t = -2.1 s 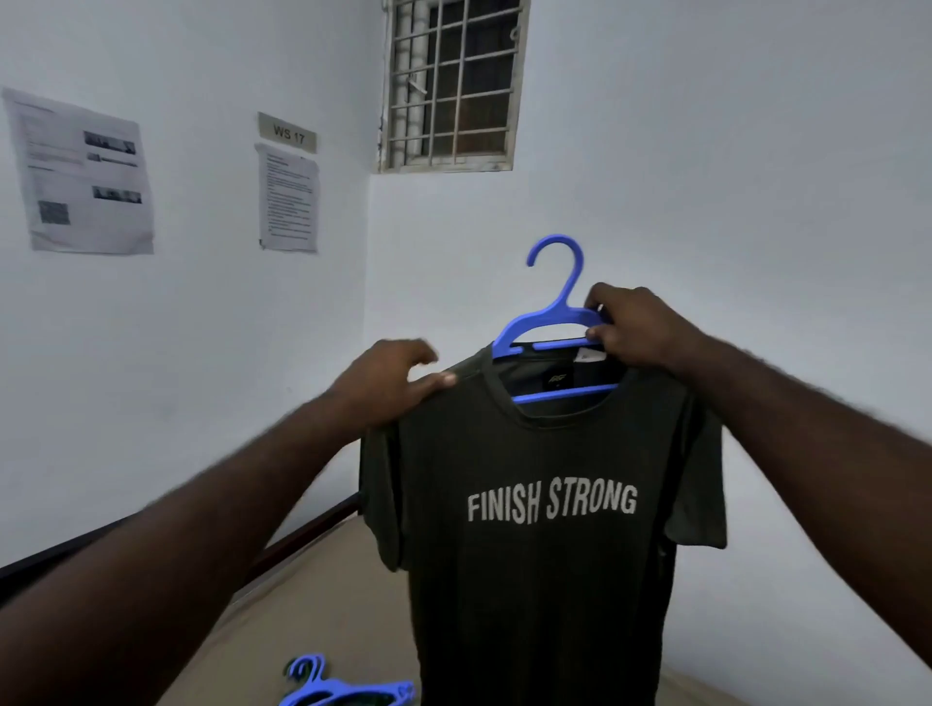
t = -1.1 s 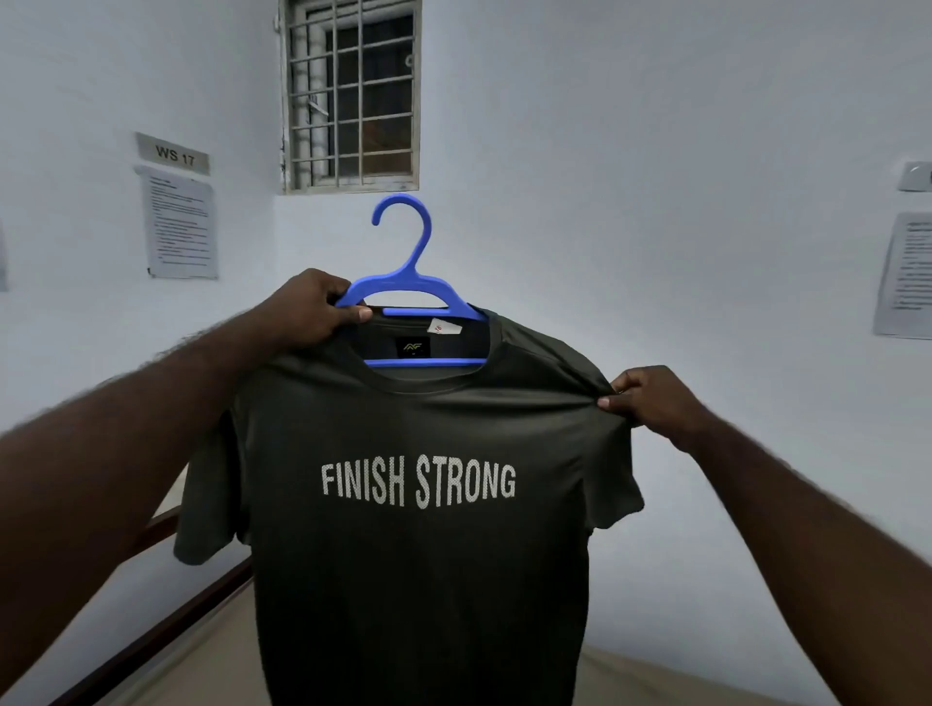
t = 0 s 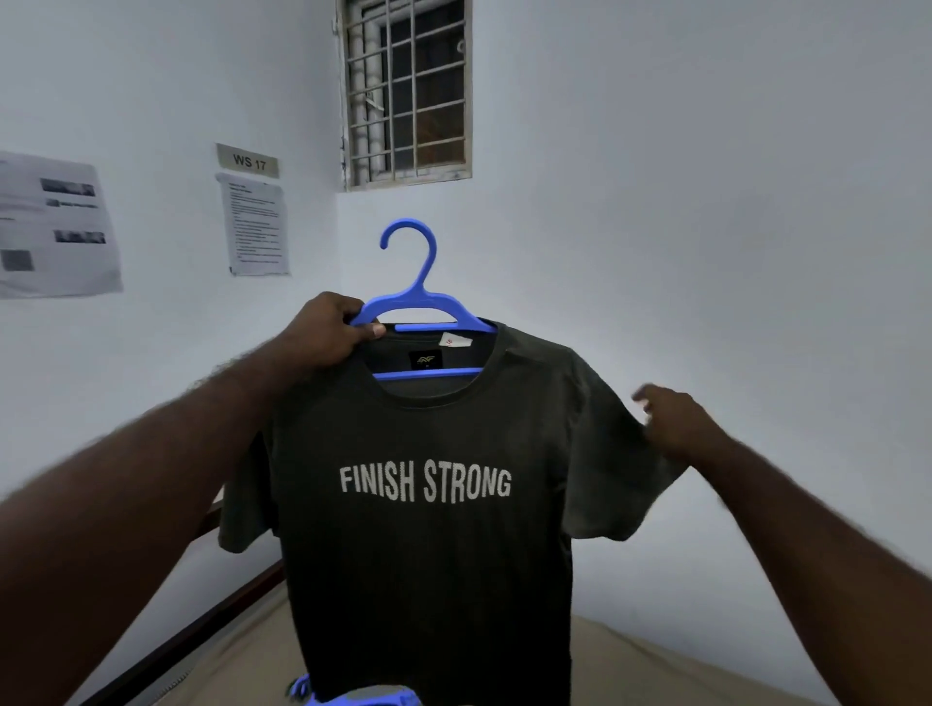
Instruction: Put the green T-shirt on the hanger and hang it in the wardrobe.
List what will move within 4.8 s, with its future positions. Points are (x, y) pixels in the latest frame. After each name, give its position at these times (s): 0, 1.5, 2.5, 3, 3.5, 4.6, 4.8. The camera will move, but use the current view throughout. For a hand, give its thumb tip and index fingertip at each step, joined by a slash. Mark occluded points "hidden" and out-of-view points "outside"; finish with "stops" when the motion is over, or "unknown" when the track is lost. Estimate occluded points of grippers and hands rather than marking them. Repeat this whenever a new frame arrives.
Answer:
green T-shirt with FINISH STRONG print: (425, 517) (412, 502) (428, 648) outside hidden hidden hidden
blue plastic hanger: (418, 297) (409, 298) (414, 463) outside hidden hidden hidden
left hand: (384, 329)/(372, 336) (221, 412)/(225, 412) (316, 530)/(320, 519) outside unknown
right hand: (639, 420)/(629, 401) (442, 314)/(453, 320) (442, 486)/(464, 482) outside unknown

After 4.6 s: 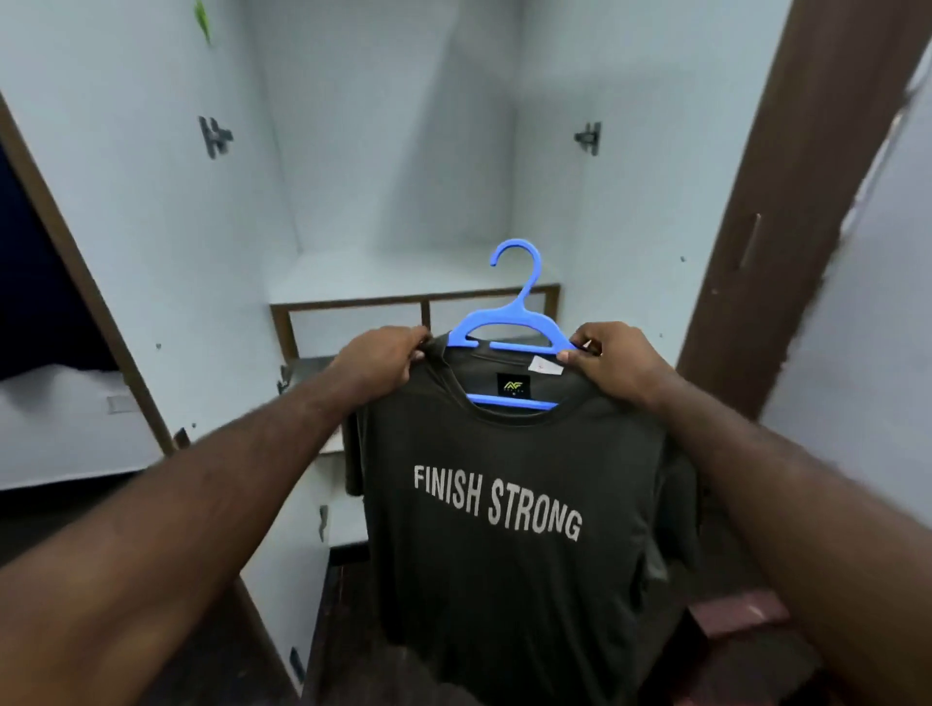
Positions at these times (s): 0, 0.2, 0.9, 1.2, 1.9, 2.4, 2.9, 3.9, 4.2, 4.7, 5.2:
green T-shirt with FINISH STRONG print: (502, 524) (464, 414) (426, 189) (406, 107) (300, 36) (263, 10) outside (215, 7) (227, 26) (225, 44) (214, 36)
blue plastic hanger: (514, 313) (472, 234) (424, 28) outside outside outside outside outside stops
left hand: (417, 349)/(423, 341) (388, 271)/(386, 273) (349, 61)/(339, 69) outside outside outside outside outside outside (238, 26)/outside (261, 69)/(258, 48)
right hand: (558, 352)/(568, 354) (508, 258)/(512, 256) (449, 53)/(459, 50) outside outside outside outside outside outside (254, 37)/(253, 26) (284, 65)/(282, 71)

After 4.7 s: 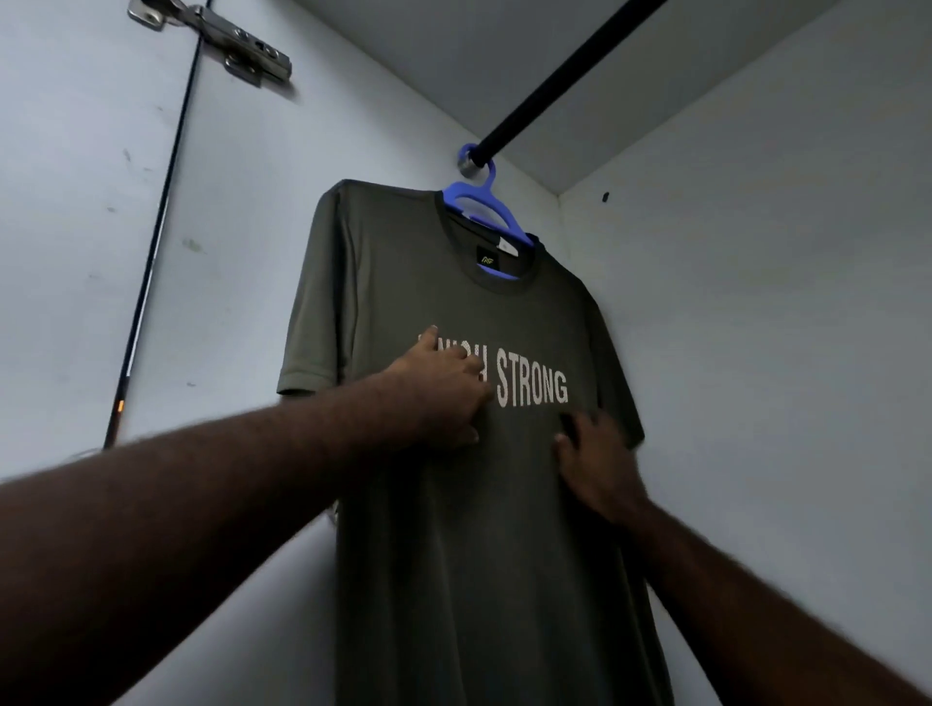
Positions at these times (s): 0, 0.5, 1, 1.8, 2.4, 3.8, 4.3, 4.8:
green T-shirt with FINISH STRONG print: (481, 466) (481, 452) (478, 429) (471, 409) (463, 413) (468, 419) (440, 426) (439, 472)
left hand: (478, 436)/(484, 389) (538, 505)/(549, 459) (593, 445)/(590, 402) (610, 412)/(610, 371) (597, 419)/(597, 381) (575, 363)/(571, 347) (327, 205)/(289, 186) (234, 187)/(187, 203)
right hand: (558, 435)/(568, 416) (640, 465)/(635, 479) (671, 352)/(668, 344) (710, 301)/(721, 323) (721, 327)/(719, 334) (618, 344)/(637, 322) (375, 256)/(396, 254) (311, 349)/(349, 288)

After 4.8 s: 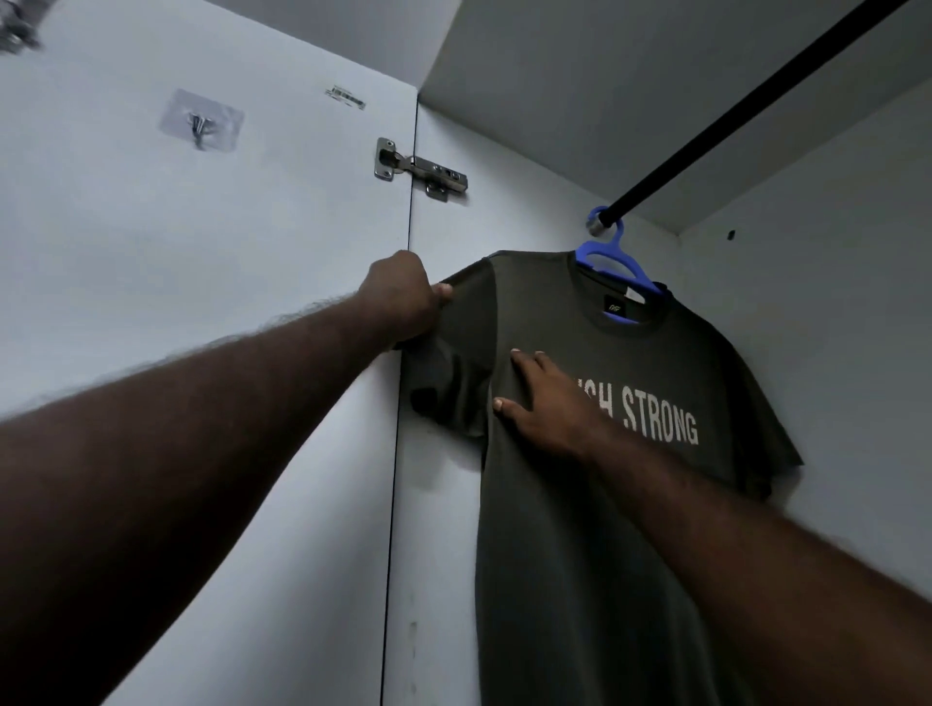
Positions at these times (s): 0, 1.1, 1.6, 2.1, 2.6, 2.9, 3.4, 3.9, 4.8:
green T-shirt with FINISH STRONG print: (604, 502) (629, 552) (621, 542) (629, 554) (611, 544) (623, 545) (616, 541) (614, 555) (647, 697)
left hand: (452, 289)/(418, 300) outside/(616, 675) outside outside outside outside outside outside unknown
right hand: (494, 399)/(515, 347) outside outside outside outside outside outside outside unknown

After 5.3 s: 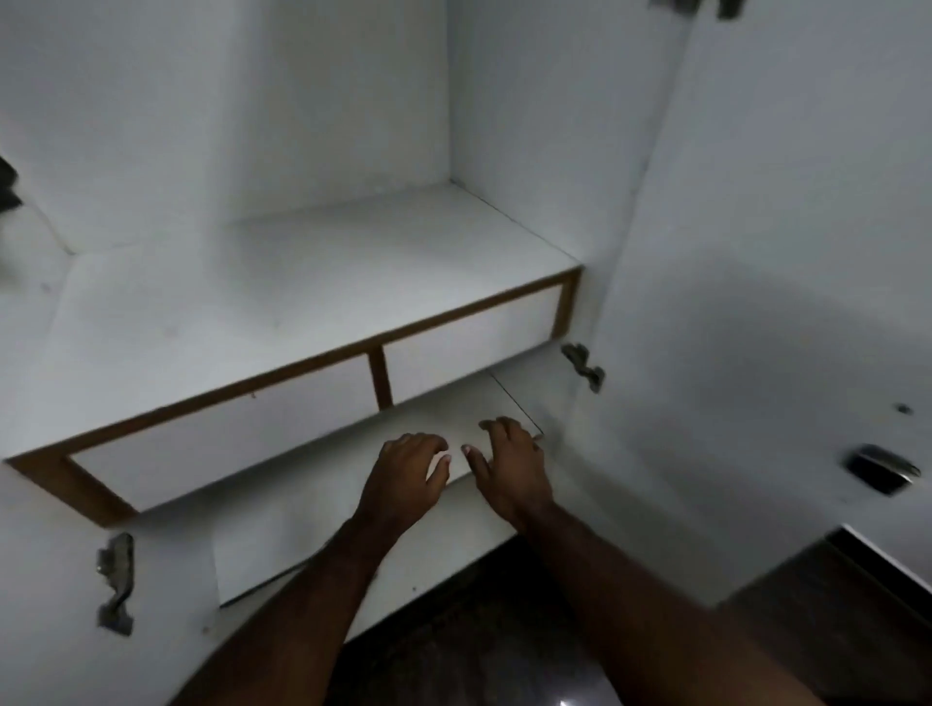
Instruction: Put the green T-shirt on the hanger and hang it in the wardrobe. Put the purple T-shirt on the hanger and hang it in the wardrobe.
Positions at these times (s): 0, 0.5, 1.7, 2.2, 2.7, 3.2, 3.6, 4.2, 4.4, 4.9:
left hand: (446, 459)/(444, 458) (600, 677)/(596, 666) unknown
right hand: (469, 448)/(483, 431) (687, 700)/(697, 692) unknown

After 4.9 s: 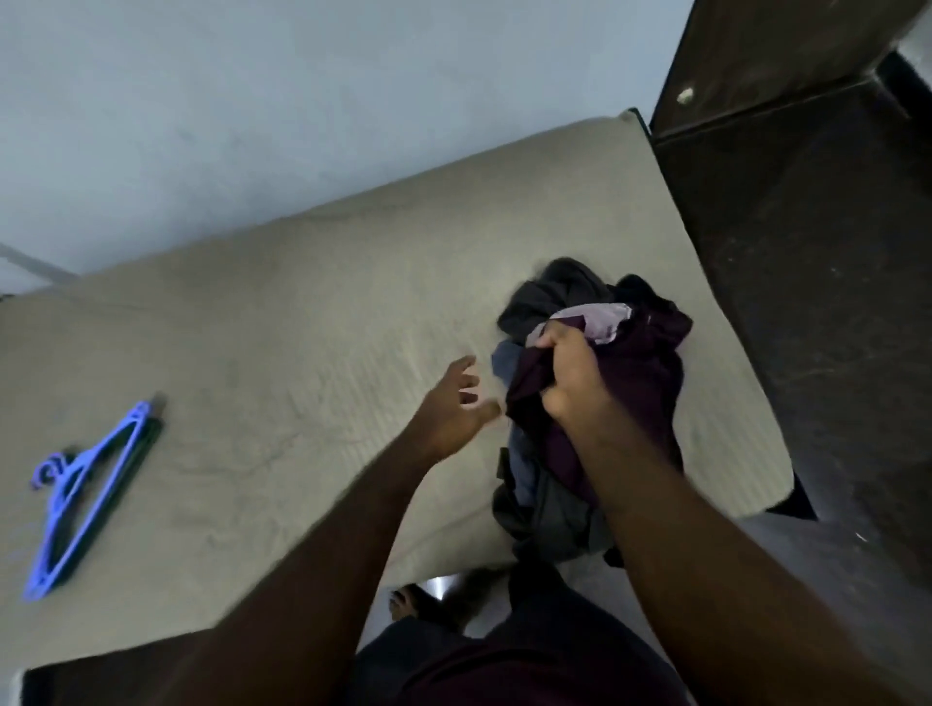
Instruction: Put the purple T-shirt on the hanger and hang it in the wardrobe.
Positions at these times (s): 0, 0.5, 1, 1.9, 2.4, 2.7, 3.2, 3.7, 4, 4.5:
purple T-shirt: (619, 386) (328, 414) (122, 533) (96, 507) (132, 533) (154, 503) (65, 541) (3, 544) outside outside
left hand: (499, 406)/(476, 362) (219, 426)/(230, 416) (26, 582)/(23, 591) outside outside (72, 559)/(82, 531) outside outside outside outside
right hand: (531, 348)/(543, 342) (225, 398)/(230, 409) (3, 517)/(17, 525) (24, 430)/(35, 428) outside outside outside outside outside outside

